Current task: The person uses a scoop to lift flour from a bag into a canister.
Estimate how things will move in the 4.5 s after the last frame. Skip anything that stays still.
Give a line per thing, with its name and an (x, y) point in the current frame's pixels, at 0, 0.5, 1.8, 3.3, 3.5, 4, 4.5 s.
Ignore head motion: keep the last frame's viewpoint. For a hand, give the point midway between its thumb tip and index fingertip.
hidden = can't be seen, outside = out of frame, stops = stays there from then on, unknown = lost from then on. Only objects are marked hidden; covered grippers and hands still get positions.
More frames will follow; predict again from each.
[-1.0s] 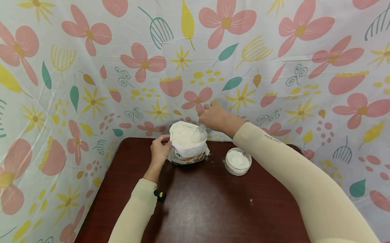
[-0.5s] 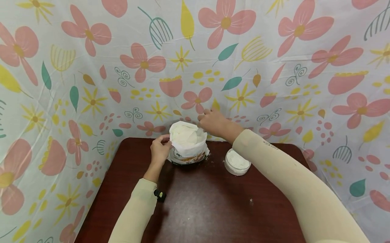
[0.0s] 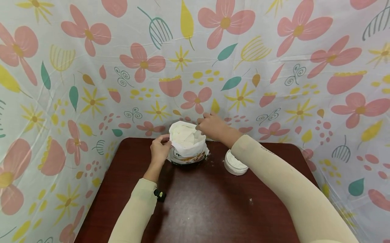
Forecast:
clear plastic scoop: (197, 134) (198, 133) (197, 133) (198, 132) (199, 132) (205, 131) (220, 133)
right hand: (206, 133) (208, 133) (216, 131) (220, 133) (221, 133) (227, 133) (244, 136)

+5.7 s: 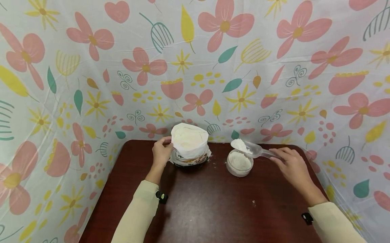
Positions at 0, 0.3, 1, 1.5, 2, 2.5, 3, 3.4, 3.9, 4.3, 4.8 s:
clear plastic scoop: (252, 150) (256, 154) (260, 157) (260, 157) (258, 155) (257, 155) (257, 153) (257, 152) (256, 149) stops
right hand: (276, 155) (280, 157) (281, 158) (280, 156) (277, 152) (274, 149) (274, 147) (274, 145) (271, 141) stops

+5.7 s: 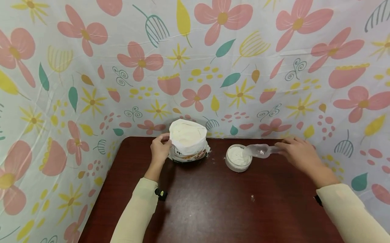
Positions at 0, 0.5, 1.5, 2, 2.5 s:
right hand: (283, 149) (285, 156) (284, 166) (283, 169) (281, 170)

